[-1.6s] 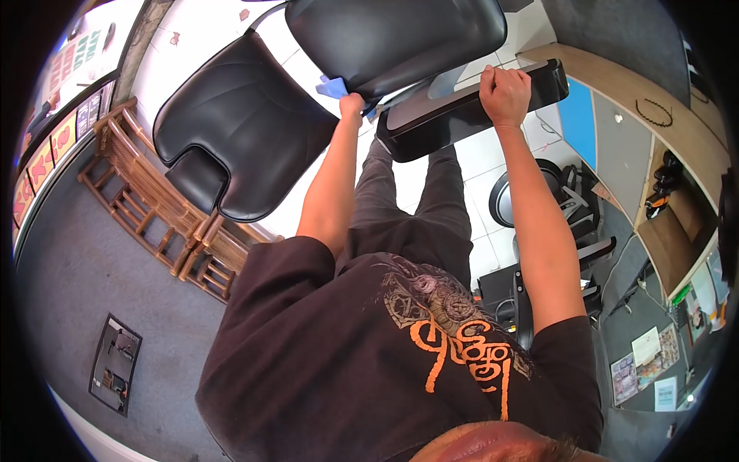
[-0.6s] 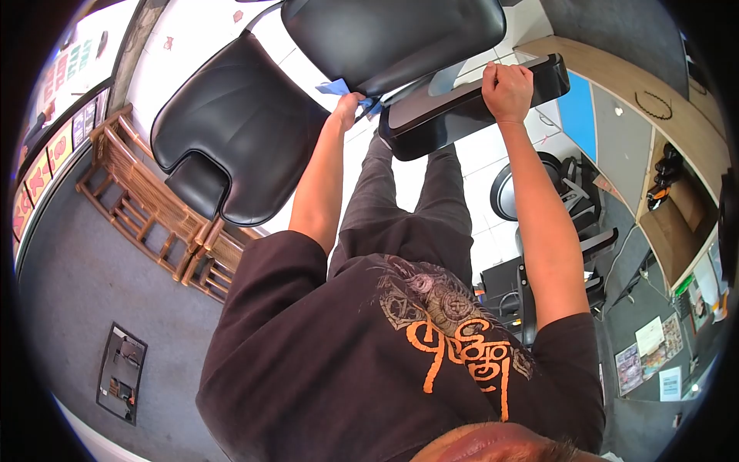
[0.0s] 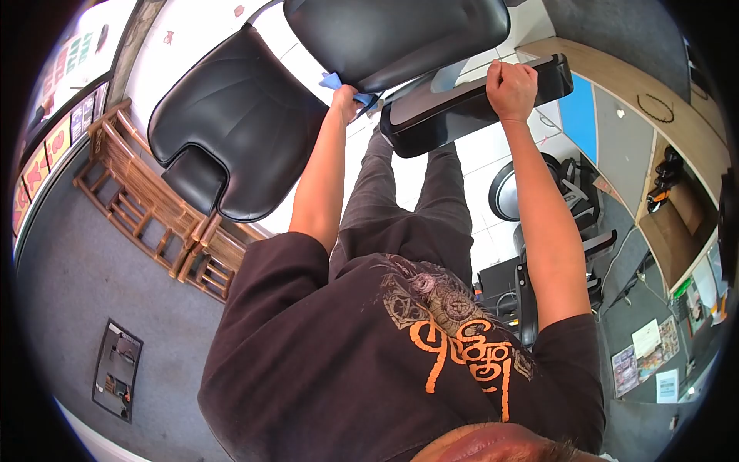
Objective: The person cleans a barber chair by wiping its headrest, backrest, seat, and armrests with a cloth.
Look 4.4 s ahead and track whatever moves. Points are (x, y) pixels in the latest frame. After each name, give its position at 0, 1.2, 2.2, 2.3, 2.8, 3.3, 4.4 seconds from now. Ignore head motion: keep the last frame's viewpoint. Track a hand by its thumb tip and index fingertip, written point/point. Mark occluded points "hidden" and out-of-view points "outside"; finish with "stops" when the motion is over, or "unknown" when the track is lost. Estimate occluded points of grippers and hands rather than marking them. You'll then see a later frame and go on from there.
blue cleaning cloth: (339, 85) (294, 34) (343, 95) (290, 66) (280, 36) (345, 91) (438, 75)
left hand: (354, 90)/(356, 86) (281, 16)/(284, 20) (311, 77)/(317, 79) (292, 57)/(299, 58) (299, 44)/(301, 47) (352, 91)/(352, 99) (435, 77)/(424, 80)

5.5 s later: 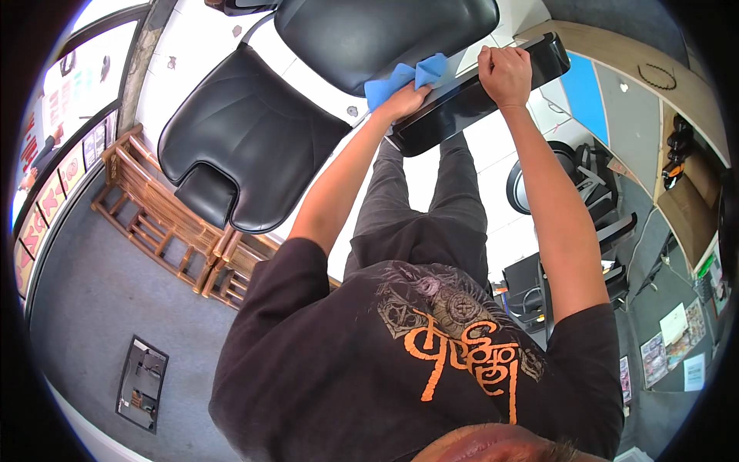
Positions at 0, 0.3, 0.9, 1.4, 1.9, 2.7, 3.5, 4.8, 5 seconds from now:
blue cleaning cloth: (402, 79) (428, 70) (388, 90) (359, 98) (414, 74) (416, 95) (438, 88) (403, 99) (446, 69)
left hand: (428, 84)/(421, 81) (424, 75)/(417, 80) (387, 108)/(382, 113) (377, 117)/(374, 114) (425, 79)/(416, 87) (441, 104)/(430, 91) (467, 67)/(462, 75) (417, 104)/(408, 109) (448, 60)/(446, 65)

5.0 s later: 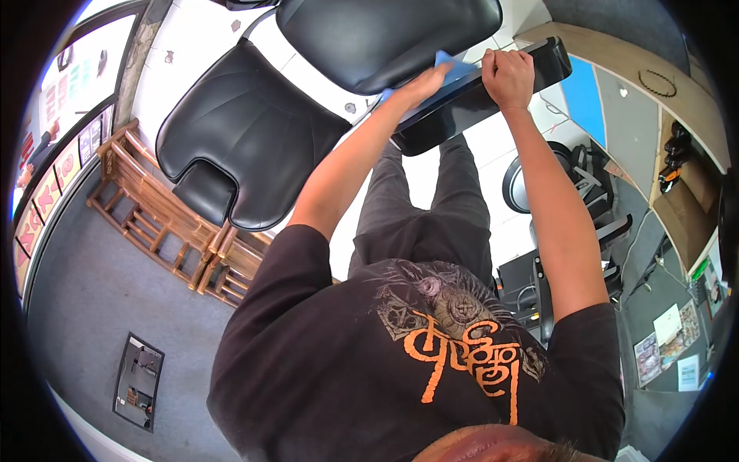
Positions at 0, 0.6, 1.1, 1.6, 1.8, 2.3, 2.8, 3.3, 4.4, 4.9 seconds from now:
blue cleaning cloth: (448, 69) (396, 35) (443, 91) (543, 127) (493, 104) (468, 89) (442, 75) (498, 41) (440, 69) (563, 41)
left hand: (451, 61)/(448, 65) (354, 39)/(385, 22) (453, 111)/(428, 94) (487, 138)/(483, 116) (398, 86)/(380, 82) (401, 85)/(393, 85) (402, 87)/(399, 86) (403, 87)/(403, 88) (404, 88)/(405, 91) (405, 90)/(407, 95)
right hand: (489, 50)/(493, 63) (488, 51)/(491, 62) (536, 97)/(524, 78) (542, 131)/(533, 124) (499, 98)/(491, 95) (477, 66)/(470, 57) (459, 102)/(458, 83) (485, 47)/(489, 41) (473, 81)/(456, 79) (581, 61)/(569, 46)

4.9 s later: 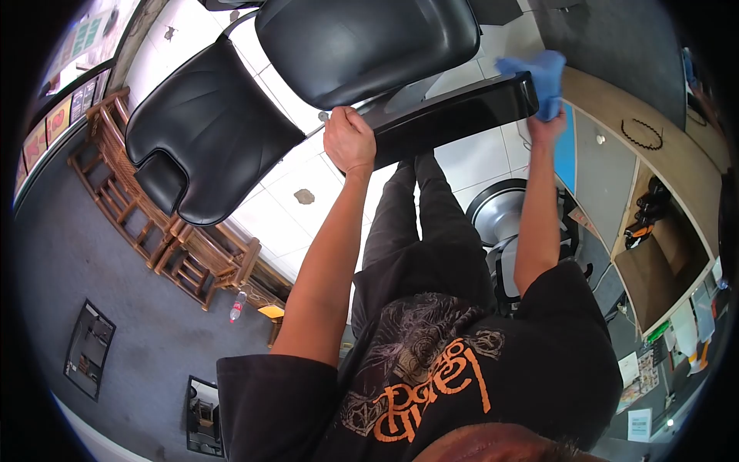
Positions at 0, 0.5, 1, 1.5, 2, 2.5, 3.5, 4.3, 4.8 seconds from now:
blue cleaning cloth: (543, 79) (438, 77) (426, 83) (414, 88) (456, 81) (446, 78) (417, 91) (599, 77) (380, 103)
right hand: (558, 102)/(548, 84) (471, 113)/(457, 101) (488, 96)/(486, 84) (406, 106)/(412, 89) (477, 94)/(472, 88) (434, 85)/(431, 79) (422, 102)/(411, 96) (605, 93)/(598, 78) (376, 126)/(380, 124)

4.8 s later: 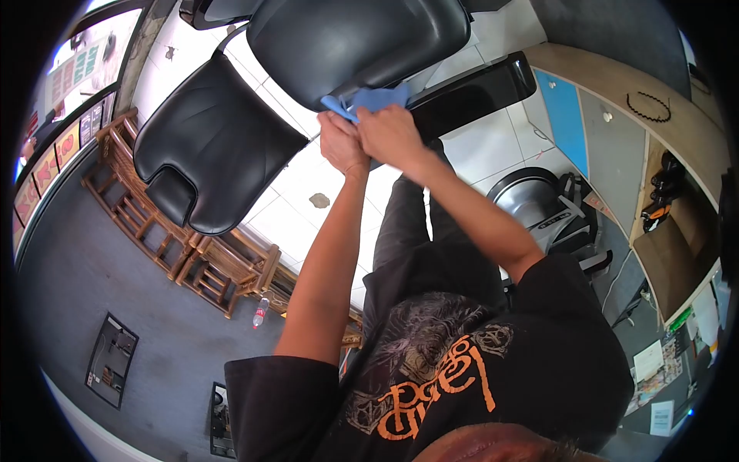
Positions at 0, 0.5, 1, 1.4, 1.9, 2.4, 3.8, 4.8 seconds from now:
blue cleaning cloth: (372, 100) (459, 159) (388, 95) (500, 119) (505, 65) (383, 215) (304, 182) (343, 125)
left hand: (337, 114)/(340, 118) (343, 106)/(344, 118) (343, 107)/(345, 120) (343, 107)/(345, 121) (342, 106)/(345, 120) (347, 105)/(347, 118) (320, 187)/(332, 186) (345, 129)/(363, 134)
right hand: (370, 124)/(375, 122) (478, 157)/(469, 149) (417, 131)/(410, 122) (510, 116)/(494, 100) (479, 96)/(482, 69) (393, 209)/(388, 205) (359, 100)/(377, 105) (361, 104)/(376, 113)

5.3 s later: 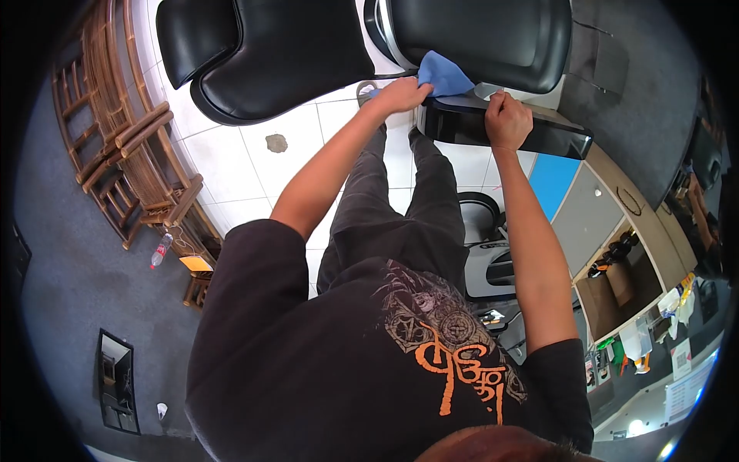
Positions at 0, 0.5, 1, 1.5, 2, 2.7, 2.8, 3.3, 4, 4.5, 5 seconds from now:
blue cleaning cloth: (443, 75) (452, 77) (376, 141) (398, 89) (379, 57) (401, 98) (400, 91) (397, 73) (422, 137) (406, 119) (457, 109)
left hand: (431, 87)/(417, 95) (440, 86)/(429, 90) (380, 157)/(386, 158) (409, 94)/(423, 98) (386, 77)/(383, 80) (406, 104)/(411, 104) (408, 98)/(419, 97) (409, 70)/(422, 73) (411, 127)/(421, 127) (415, 141)/(419, 138) (468, 128)/(471, 101)

